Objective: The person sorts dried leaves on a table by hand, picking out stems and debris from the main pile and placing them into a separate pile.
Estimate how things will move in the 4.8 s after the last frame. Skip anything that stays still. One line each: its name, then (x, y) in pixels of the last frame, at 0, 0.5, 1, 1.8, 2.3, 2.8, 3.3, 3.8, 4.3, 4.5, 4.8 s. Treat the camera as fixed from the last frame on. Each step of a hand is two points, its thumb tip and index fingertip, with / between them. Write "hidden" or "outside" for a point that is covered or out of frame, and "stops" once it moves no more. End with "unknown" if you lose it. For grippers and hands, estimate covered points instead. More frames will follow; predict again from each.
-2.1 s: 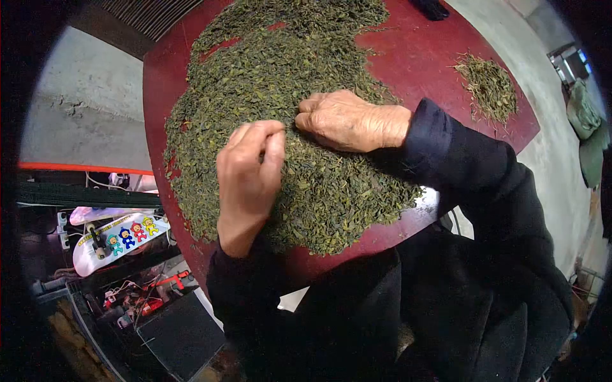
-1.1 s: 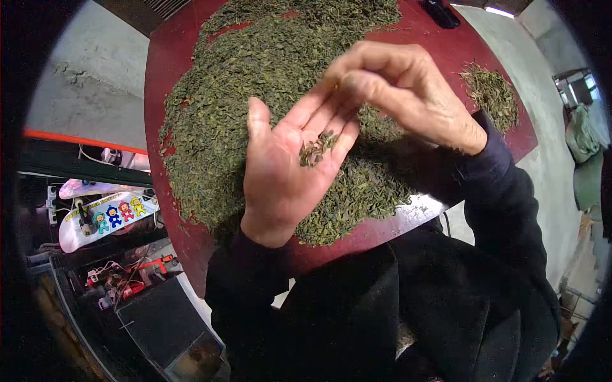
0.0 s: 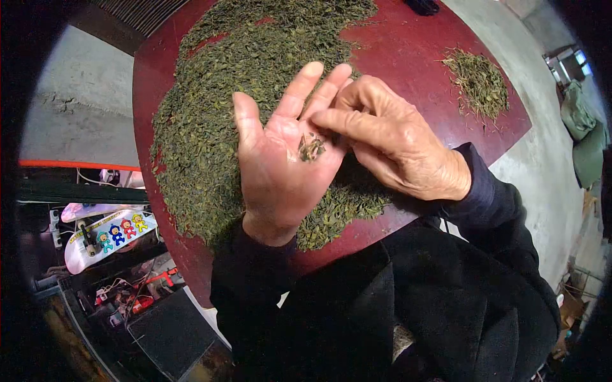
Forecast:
small bunch of dried stems and leaf bits: (311, 148) (310, 148) (310, 150) (314, 153) (312, 160) (310, 154) (312, 155) (314, 158) stops
left hand: (232, 97)/(317, 65) (235, 93)/(321, 65) (240, 96)/(321, 67) (245, 94)/(331, 75) (258, 100)/(338, 78) (259, 101)/(345, 80) (250, 101)/(340, 75) (252, 101)/(342, 78) (263, 106)/(341, 80) (264, 100)/(352, 78) unknown
right hand: (357, 137)/(324, 124) (359, 142)/(323, 139) (363, 148)/(328, 154) (334, 159)/(318, 152) (326, 163)/(325, 154) (328, 151)/(334, 144) (462, 85)/(464, 87) (336, 163)/(329, 150) (326, 165)/(324, 153) (324, 164)/(326, 155) (323, 158)/(328, 151)

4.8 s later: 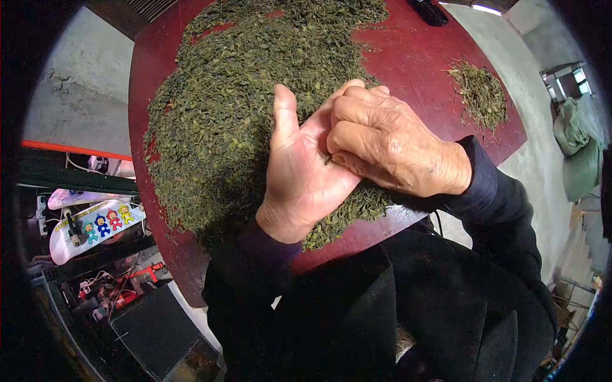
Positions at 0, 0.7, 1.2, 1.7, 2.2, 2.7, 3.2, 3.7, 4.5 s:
right hand: (338, 155)/(344, 148) (451, 103)/(453, 100) (358, 162)/(346, 148) (340, 163)/(340, 156) (337, 154)/(342, 148) (363, 138)/(364, 137) (445, 101)/(439, 103) (473, 111)/(471, 98) (354, 148)/(354, 140)

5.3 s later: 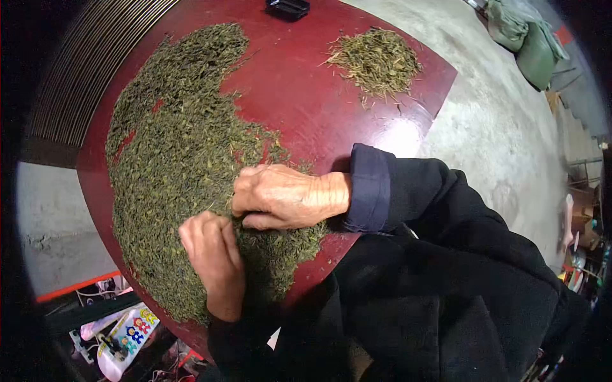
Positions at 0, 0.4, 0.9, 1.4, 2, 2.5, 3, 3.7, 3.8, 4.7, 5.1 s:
left hand: (228, 225)/(226, 226) (217, 232)/(219, 232) (221, 229)/(224, 228) (221, 228)/(222, 228) (223, 233)/(225, 231) (226, 230)/(228, 231) (227, 234)/(229, 231) (232, 234)/(231, 232) stops
right hand: (254, 223)/(251, 212) (259, 230)/(258, 221) (372, 120)/(375, 107) (362, 97)/(369, 93) (360, 94)/(362, 87) (325, 186)/(316, 154) (355, 125)/(363, 91) (337, 129)/(346, 97) (332, 129)/(340, 98) (329, 153)/(318, 102) (338, 119)/(331, 75)

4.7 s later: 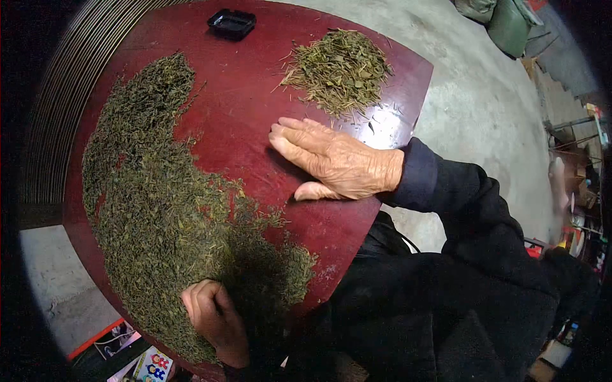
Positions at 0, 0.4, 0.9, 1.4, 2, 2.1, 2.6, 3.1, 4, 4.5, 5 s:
small pile of yellowish stems: (338, 71) (339, 66) (338, 65) (338, 65) (345, 60) stops
left hand: (221, 293)/(221, 291) (221, 292)/(222, 293) (221, 293)/(223, 294) (222, 293)/(224, 294) (224, 294)/(225, 297) (223, 295)/(224, 298) (222, 297)/(224, 300) (221, 298)/(223, 298) (209, 305)/(210, 301) (204, 302)/(195, 296) (209, 299)/(194, 292)
right hand: (298, 197)/(275, 142) (303, 154)/(286, 103) (320, 170)/(298, 121) (306, 155)/(286, 107) (267, 117)/(263, 78) (270, 102)/(274, 72) (280, 95)/(280, 75) (326, 118)/(304, 90) (233, 261)/(220, 260) (215, 262)/(203, 262) (215, 237)/(209, 234)

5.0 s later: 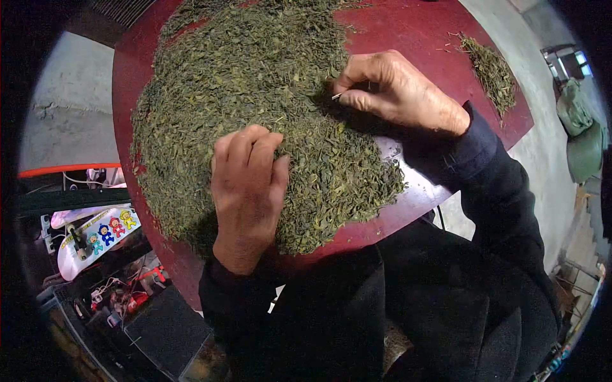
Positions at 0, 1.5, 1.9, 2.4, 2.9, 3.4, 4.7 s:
left hand: (278, 162)/(282, 138) (293, 170)/(300, 143) (291, 172)/(297, 145) (367, 115)/(373, 106) (391, 104)/(388, 103) (387, 100)/(385, 97) (383, 74)/(371, 74)
right hand: (347, 104)/(343, 98) (424, 100)/(415, 94) (427, 110)/(414, 102) (425, 107)/(421, 101) (415, 105)/(416, 100) (437, 103)/(439, 99) (424, 110)/(426, 108)

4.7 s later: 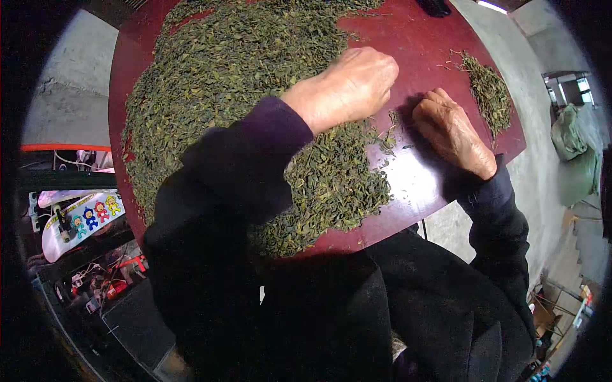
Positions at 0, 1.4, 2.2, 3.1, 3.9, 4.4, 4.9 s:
left hand: (381, 85)/(369, 84) (389, 115)/(383, 112) (461, 76)/(454, 75) (377, 134)/(377, 130) (429, 79)/(419, 83) (348, 113)/(345, 111) (376, 119)/(369, 118)
right hand: (417, 125)/(419, 123) (422, 131)/(416, 125) (416, 130)/(419, 126) (406, 129)/(411, 130) (451, 120)/(454, 117) (417, 129)/(418, 124) (445, 123)/(444, 116)

